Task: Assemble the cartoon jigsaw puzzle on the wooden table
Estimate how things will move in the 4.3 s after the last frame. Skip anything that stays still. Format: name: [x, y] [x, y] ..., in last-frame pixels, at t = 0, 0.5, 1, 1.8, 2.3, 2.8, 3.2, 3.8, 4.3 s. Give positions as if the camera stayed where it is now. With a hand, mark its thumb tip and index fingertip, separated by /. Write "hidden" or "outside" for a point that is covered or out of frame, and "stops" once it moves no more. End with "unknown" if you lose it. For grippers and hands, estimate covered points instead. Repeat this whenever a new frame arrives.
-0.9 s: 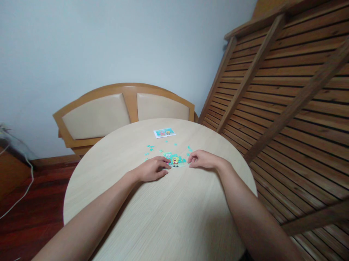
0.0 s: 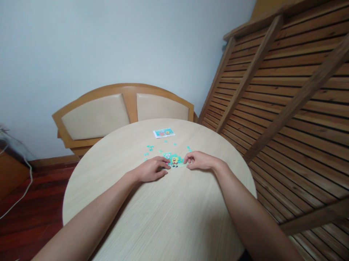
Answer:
turquoise jigsaw piece: [151, 149] [151, 149] [151, 149] [151, 149] [151, 149] [150, 152] [153, 155] [158, 155] [161, 159]
left hand: [167, 173]/[170, 170] [167, 173]/[171, 170] [167, 173]/[171, 170] [168, 174]/[172, 173] [148, 153]/[150, 150] [152, 155]/[152, 156] [153, 157]/[155, 155] [156, 155]/[159, 153] [160, 162]/[164, 158]
right hand: [191, 168]/[184, 165] [189, 167]/[184, 165] [188, 167]/[183, 164] [188, 160]/[184, 160] [192, 153]/[189, 149] [191, 154]/[188, 151] [191, 154]/[187, 151] [175, 169]/[173, 159] [179, 170]/[176, 160]

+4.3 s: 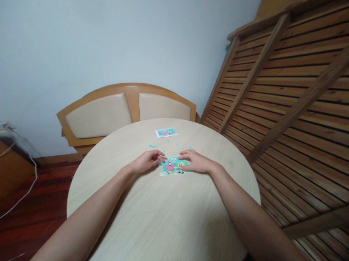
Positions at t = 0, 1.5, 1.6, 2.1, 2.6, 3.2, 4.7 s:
turquoise jigsaw piece: [162, 159] [159, 166] [159, 167] [160, 169] [160, 168] [162, 168] [161, 172]
left hand: [161, 162]/[165, 158] [156, 167]/[159, 167] [156, 168]/[159, 167] [156, 169]/[160, 169] [157, 169]/[160, 169] [161, 169]/[163, 170] [151, 160]/[153, 159]

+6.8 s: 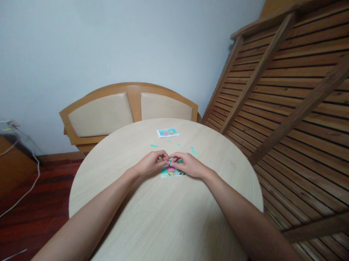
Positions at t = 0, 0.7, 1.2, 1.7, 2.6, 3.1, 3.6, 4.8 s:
turquoise jigsaw piece: [170, 161] [186, 158] [187, 159] [187, 160] [187, 160] [187, 160] [188, 160] [182, 161]
left hand: [170, 162]/[168, 162] [170, 176]/[175, 169] [170, 177]/[174, 170] [164, 167]/[168, 162] [152, 160]/[158, 159] [167, 169]/[171, 161] [170, 175]/[174, 166] [170, 175]/[174, 166]
right hand: [171, 165]/[166, 158] [186, 158]/[184, 157] [188, 160]/[187, 160] [201, 153]/[200, 153] [200, 155]/[196, 154] [197, 158]/[197, 156] [187, 157]/[186, 156] [182, 159]/[179, 159]

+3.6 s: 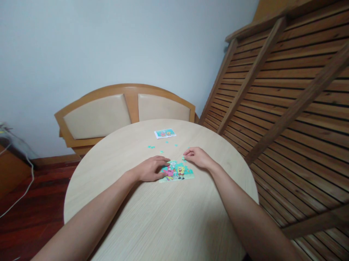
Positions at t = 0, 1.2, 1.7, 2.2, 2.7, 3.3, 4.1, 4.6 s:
turquoise jigsaw piece: [162, 152] [162, 152] [162, 152] [162, 152] [162, 152] [159, 157] [162, 160] [165, 163]
left hand: [167, 175]/[171, 167] [168, 176]/[171, 166] [168, 175]/[172, 167] [167, 175]/[172, 166] [167, 172]/[171, 163] [159, 160]/[160, 161] [159, 162]/[164, 159] [165, 163]/[168, 160]
right hand: [184, 158]/[183, 157] [179, 159]/[177, 159] [179, 160]/[176, 160] [179, 160]/[176, 160] [178, 160]/[176, 161] [179, 159]/[177, 159] [176, 165]/[173, 163] [175, 166]/[172, 163]

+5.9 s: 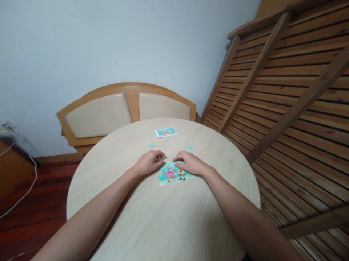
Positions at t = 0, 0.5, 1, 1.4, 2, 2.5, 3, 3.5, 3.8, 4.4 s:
turquoise jigsaw piece: [164, 162] [164, 163] [163, 162] [164, 163] [164, 162] [162, 164] [164, 165] [161, 162] [153, 157] [153, 157]
left hand: [164, 162]/[165, 158] [164, 164]/[166, 161] [162, 163]/[164, 161] [163, 163]/[164, 163] [163, 163]/[164, 163] [162, 164]/[162, 164] [163, 164]/[163, 165] [161, 162]/[161, 164] [149, 150]/[149, 148] [154, 159]/[154, 156]

